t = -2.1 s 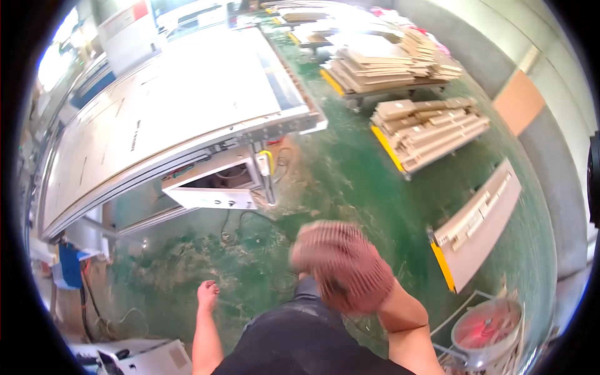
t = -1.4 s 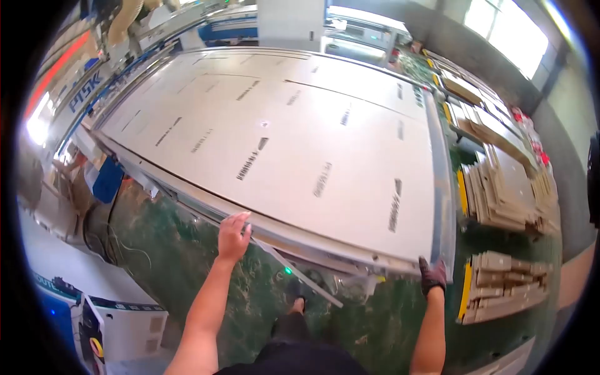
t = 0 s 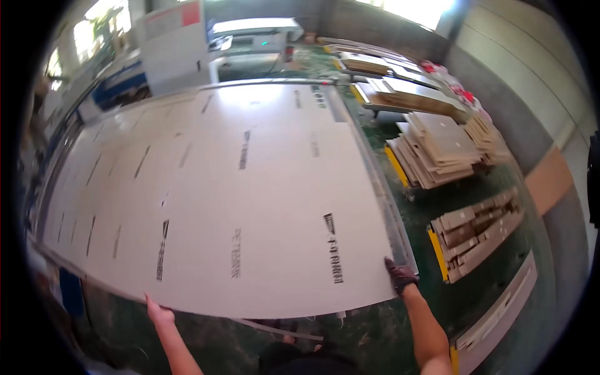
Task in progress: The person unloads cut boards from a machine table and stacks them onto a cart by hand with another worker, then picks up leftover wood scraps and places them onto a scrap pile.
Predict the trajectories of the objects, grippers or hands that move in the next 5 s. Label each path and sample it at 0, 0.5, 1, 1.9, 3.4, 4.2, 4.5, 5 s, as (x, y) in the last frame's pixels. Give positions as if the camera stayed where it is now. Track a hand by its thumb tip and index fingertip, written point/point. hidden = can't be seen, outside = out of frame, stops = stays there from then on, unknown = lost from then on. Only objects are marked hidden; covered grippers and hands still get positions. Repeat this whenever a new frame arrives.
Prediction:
large white printed board: (206, 214) (260, 244) (318, 271) (368, 257) (325, 276) stops
left hand: (144, 291)/(152, 284) (177, 326)/(186, 319) (229, 358)/(238, 353) (370, 332)/(362, 321) (413, 302)/(398, 297) (409, 299)/(394, 296) (401, 298)/(387, 295) (399, 297)/(384, 299)
right hand: (385, 259)/(395, 271) (423, 286)/(424, 299) (451, 300)/(445, 311) (453, 299)/(445, 307) (419, 207)/(414, 195) (435, 238)/(424, 225) (396, 158)/(392, 145) (393, 192)/(383, 170)

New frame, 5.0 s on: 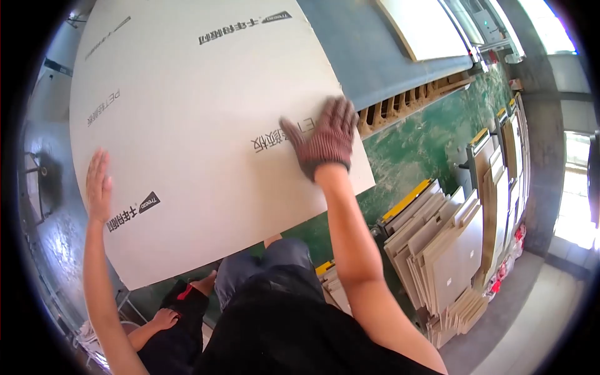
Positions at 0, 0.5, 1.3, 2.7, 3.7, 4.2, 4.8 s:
left hand: (109, 177)/(106, 153) (107, 177)/(104, 153) (107, 179)/(102, 155) (106, 184)/(99, 162) (103, 192)/(97, 169) (87, 195)/(94, 171) (100, 192)/(102, 170)
right hand: (283, 123)/(338, 97) (316, 160)/(359, 131) (263, 45)/(312, 25) (131, 297)/(115, 267) (119, 316)/(105, 299) (141, 315)/(124, 284) (139, 319)/(125, 303)

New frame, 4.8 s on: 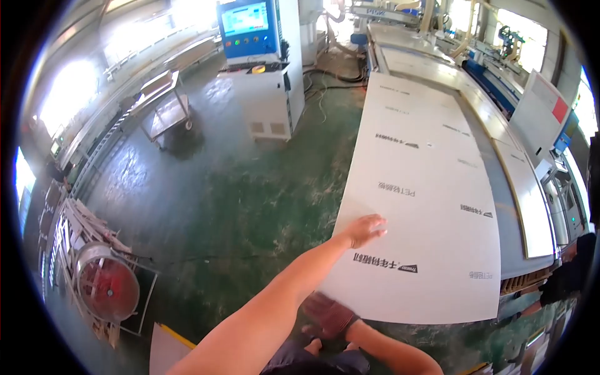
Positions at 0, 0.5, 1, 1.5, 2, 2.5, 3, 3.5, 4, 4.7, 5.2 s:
left hand: (384, 233)/(383, 222) (378, 227)/(380, 225) (220, 319)/(226, 318) outside (154, 315)/(157, 315) (185, 275)/(187, 276) (172, 195)/(170, 194) (213, 143)/(213, 145) (273, 114)/(275, 114) (379, 82)/(389, 81) (390, 88)/(398, 88)
right hand: (307, 327)/(304, 306) (291, 309)/(286, 291) (286, 318)/(305, 308) (248, 311)/(270, 305) (193, 255)/(207, 255) (256, 218)/(268, 221) (239, 163)/(246, 170) (307, 119)/(316, 116) (381, 136)/(395, 147) (424, 149)/(435, 163) (475, 167)/(487, 183)

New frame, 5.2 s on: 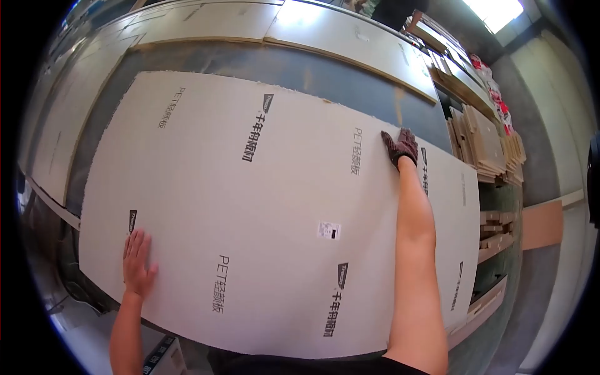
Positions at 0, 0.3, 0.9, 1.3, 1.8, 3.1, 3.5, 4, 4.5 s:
left hand: (152, 263)/(147, 236) (154, 266)/(148, 237) (150, 267)/(147, 241) (151, 266)/(146, 239) (126, 257)/(118, 226) (113, 253)/(113, 227) (108, 247)/(109, 226) (109, 249)/(109, 225) (122, 253)/(115, 227)
right hand: (384, 133)/(406, 129) (345, 119)/(371, 111) (403, 137)/(418, 134) (329, 116)/(353, 105) (330, 109)/(356, 106) (83, 232)/(77, 202) (122, 88)/(136, 76) (89, 183)/(89, 164) (86, 266)/(77, 236)

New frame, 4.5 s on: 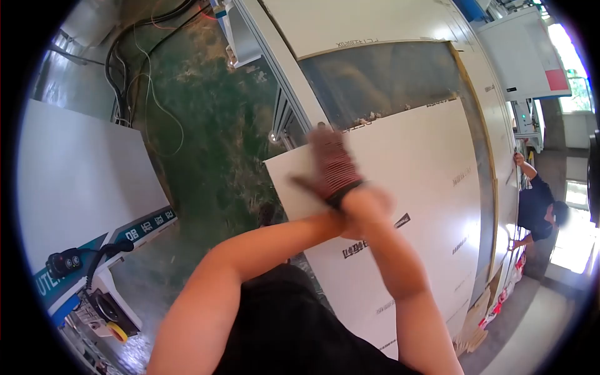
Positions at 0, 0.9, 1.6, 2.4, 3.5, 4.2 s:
left hand: (373, 234)/(388, 207) (342, 291)/(364, 267) (407, 217)/(416, 216) (406, 234)/(420, 229) (395, 345)/(404, 334) (405, 346)/(414, 339)
right hand: (292, 177)/(312, 132) (379, 331)/(398, 335) (346, 272)/(376, 277) (374, 312)/(384, 315) outside outside

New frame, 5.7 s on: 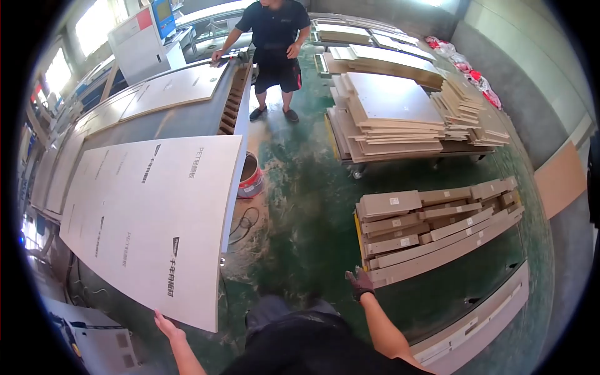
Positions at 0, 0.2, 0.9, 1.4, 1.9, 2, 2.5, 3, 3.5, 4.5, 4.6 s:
large white printed board: (150, 220) (150, 220) (148, 215) (136, 216) (154, 198) (154, 199) (153, 200) (151, 203) (152, 209) (143, 204) (149, 202)
left hand: (154, 310)/(157, 307) (160, 304)/(168, 297) (165, 305)/(172, 299) (174, 315)/(181, 313) (182, 322)/(186, 323) unknown
right hand: (347, 272)/(357, 268) (327, 266)/(336, 257) (239, 183)/(236, 187) (233, 181)/(232, 180) (233, 174)/(237, 180) unknown

